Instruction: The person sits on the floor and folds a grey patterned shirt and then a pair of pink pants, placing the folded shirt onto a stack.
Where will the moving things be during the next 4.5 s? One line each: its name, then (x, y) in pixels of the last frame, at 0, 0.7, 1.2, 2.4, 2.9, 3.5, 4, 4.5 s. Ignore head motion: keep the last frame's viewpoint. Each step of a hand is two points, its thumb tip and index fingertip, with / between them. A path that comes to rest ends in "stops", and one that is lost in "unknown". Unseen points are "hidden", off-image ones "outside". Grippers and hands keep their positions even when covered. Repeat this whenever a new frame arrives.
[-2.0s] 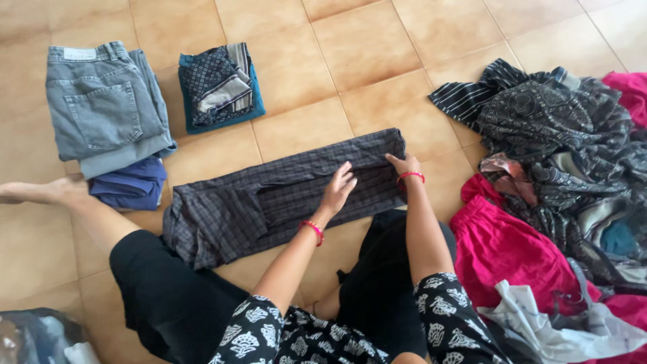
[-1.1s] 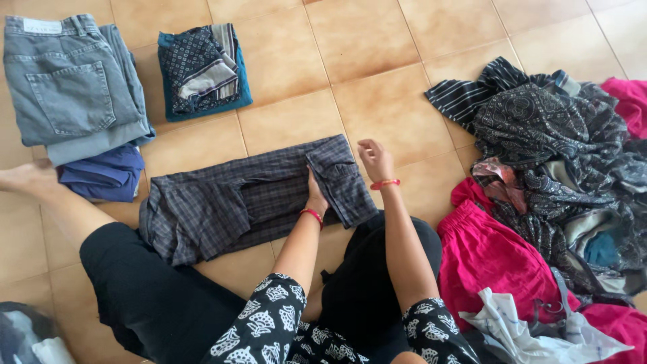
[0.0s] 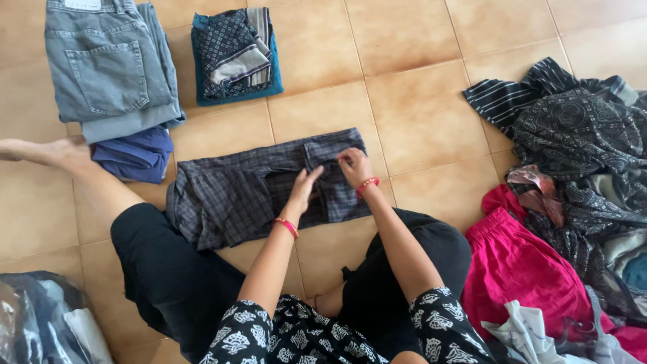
grey plaid shirt: (269, 189) (270, 189) (265, 187) (284, 189) (328, 188) (317, 183) (315, 186) (280, 185)
left hand: (320, 170)/(319, 168) (327, 169)/(323, 158) (323, 178)/(312, 163) (347, 175)/(340, 158) (320, 186)/(336, 179) (275, 174)/(300, 166) (283, 202)/(279, 196) (300, 191)/(289, 169)
right hand: (341, 160)/(341, 158) (344, 182)/(338, 177) (337, 158)/(334, 142) (356, 169)/(357, 151) (347, 181)/(358, 160) (309, 187)/(320, 161) (310, 193)/(328, 170) (351, 197)/(349, 189)

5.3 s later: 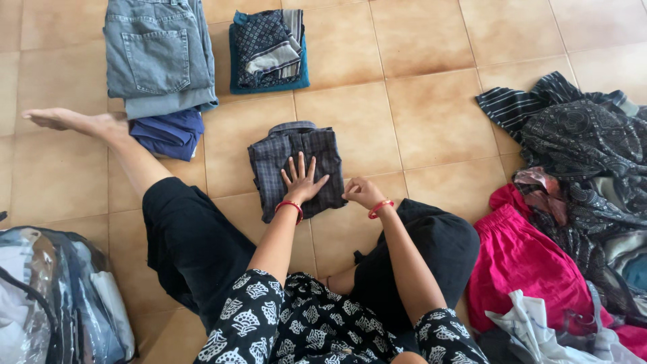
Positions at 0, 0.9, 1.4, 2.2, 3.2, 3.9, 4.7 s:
grey plaid shirt: (296, 170) (296, 169) (296, 169) (297, 168) (299, 169) (296, 169) (311, 199)
left hand: (328, 177)/(313, 157) (323, 172)/(313, 157) (323, 172)/(313, 157) (323, 172)/(313, 156) (278, 198)/(270, 185) (281, 213)/(275, 209) (282, 245)/(276, 241)
right hand: (344, 197)/(348, 193) (346, 196)/(342, 196) (343, 193)/(339, 193) (341, 209)/(335, 192) (355, 178)/(356, 174) (346, 199)/(341, 185) (353, 220)/(363, 222)

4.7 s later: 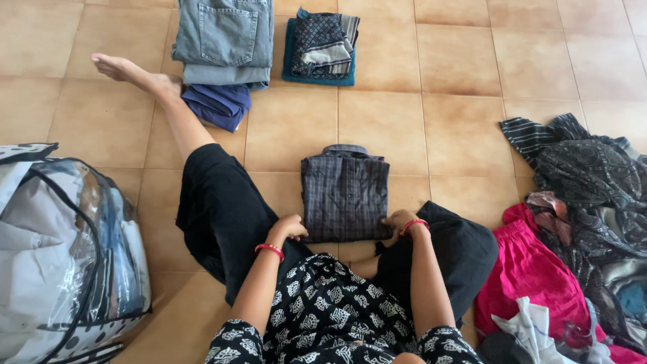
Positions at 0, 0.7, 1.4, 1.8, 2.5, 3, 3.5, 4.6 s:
grey plaid shirt: (345, 195) (348, 191) (342, 186) (349, 187) (337, 172) (336, 190) (345, 192) (353, 195)
left hand: (307, 235)/(300, 230) (316, 162)/(310, 161) (307, 150)/(296, 145) (324, 174)/(319, 169) (351, 182)/(351, 148) (297, 195)/(284, 185) (310, 201)/(293, 183) (320, 206)/(306, 196)
right hand: (381, 221)/(388, 225) (383, 162)/(389, 159) (342, 168)/(355, 149) (340, 168)/(357, 154) (375, 180)/(375, 162) (391, 199)/(388, 196) (386, 194)/(390, 196) (360, 201)/(377, 183)

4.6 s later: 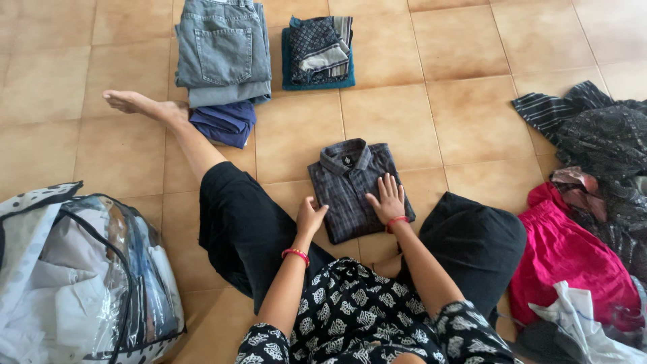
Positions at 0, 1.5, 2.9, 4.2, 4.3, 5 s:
grey plaid shirt: (359, 190) (359, 187) (358, 191) (302, 213) stops
left hand: (327, 205)/(313, 198) (328, 215)/(311, 199) (324, 210)/(309, 201) (292, 201)/(298, 203) stops
right hand: (366, 194)/(381, 174) (394, 189)/(402, 184) (329, 239)/(333, 209) (337, 203)/(342, 189) (353, 191)/(362, 180) (343, 173)/(363, 159)

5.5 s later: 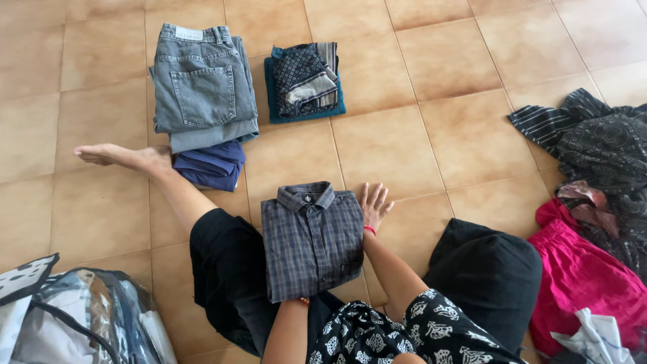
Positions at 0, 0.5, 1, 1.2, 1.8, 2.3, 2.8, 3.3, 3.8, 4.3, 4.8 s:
grey plaid shirt: (312, 242) (313, 240) (314, 240) (313, 240) (308, 238) (324, 168) (310, 199) (326, 206) (370, 144) (379, 144) (390, 105)
left hand: (303, 235)/(307, 234) (298, 237)/(302, 235) (297, 237)/(302, 235) (298, 238)/(302, 236) (298, 239)/(301, 236) (309, 189)/(313, 186) (297, 205)/(299, 202) (324, 199)/(326, 196) (347, 179)/(346, 177) (387, 187)/(387, 165) (408, 138)/(407, 120)

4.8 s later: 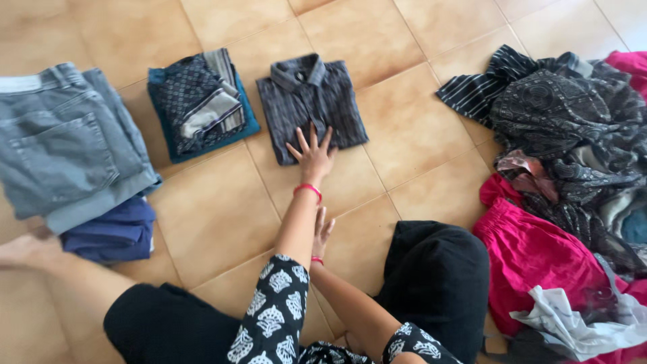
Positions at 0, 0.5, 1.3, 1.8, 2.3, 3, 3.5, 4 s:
grey plaid shirt: (311, 108) (304, 75) (313, 95) stops
pink pants: (531, 258) (531, 258) (531, 258) (531, 258) (531, 258) (531, 258) (563, 273) (415, 264)
white and grey garment: (576, 326) (576, 326) (576, 326) (576, 326) (576, 326) (528, 351) (531, 362) (531, 362)
left hand: (336, 149)/(330, 128) (332, 119)/(323, 98) (362, 251)/(345, 214) (374, 277)/(363, 256) (337, 296)/(318, 274) (342, 296)/(321, 272) (341, 297)/(321, 274) (341, 310)/(317, 286)
right hand: (290, 232)/(301, 208) (311, 230)/(316, 206) (303, 251)/(307, 231) (326, 300)/(322, 287) (483, 285)/(479, 278) (486, 298)/(492, 300) (535, 254)/(535, 250) outside

